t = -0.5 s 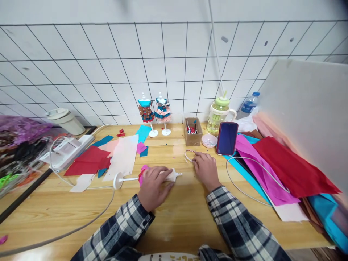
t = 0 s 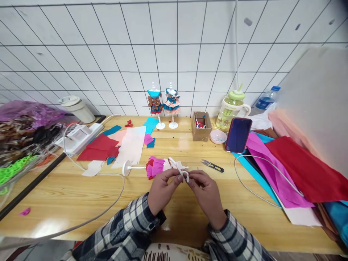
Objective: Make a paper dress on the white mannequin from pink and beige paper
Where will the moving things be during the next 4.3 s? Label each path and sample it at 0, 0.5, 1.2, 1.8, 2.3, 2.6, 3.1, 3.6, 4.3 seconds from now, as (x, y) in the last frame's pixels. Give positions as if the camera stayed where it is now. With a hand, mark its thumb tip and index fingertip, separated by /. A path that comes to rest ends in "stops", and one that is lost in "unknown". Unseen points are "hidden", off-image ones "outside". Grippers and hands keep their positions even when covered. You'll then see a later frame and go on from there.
thin roll of white tape: (178, 168) (172, 168) (179, 170) (182, 171) (181, 170) (181, 169) (184, 171) (185, 173) (120, 149)
black thread snips: (213, 166) (213, 166) (213, 166) (213, 166) (210, 165) (201, 174) (190, 175) (190, 177) (204, 178)
left hand: (183, 174)/(186, 175) (173, 169)/(178, 169) (186, 186)/(186, 165) (184, 183)/(190, 184) (180, 175)/(187, 169) (180, 174)/(186, 167) (181, 178)/(187, 169) (182, 180)/(189, 170) (128, 154)/(128, 149)
right hand: (187, 178)/(185, 179) (185, 190)/(183, 187) (191, 178)/(186, 171) (193, 179)/(191, 181) (212, 166)/(212, 165) (204, 178)/(201, 173) (193, 179)/(189, 179) (192, 179)/(190, 184) (203, 181)/(204, 176)

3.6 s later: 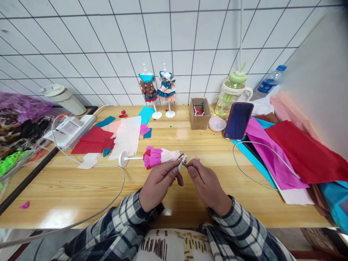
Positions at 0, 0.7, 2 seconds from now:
white mannequin with pink and beige paper dress: (153, 157) (153, 157) (162, 169)
thin roll of white tape: (182, 162) (112, 141) (111, 156)
black thread snips: (187, 166) (202, 166) (215, 160)
left hand: (179, 169)/(185, 159) (122, 145)/(122, 141) (170, 174)/(170, 163)
right hand: (189, 168)/(187, 173) (201, 169)/(202, 164) (194, 163)/(190, 163)

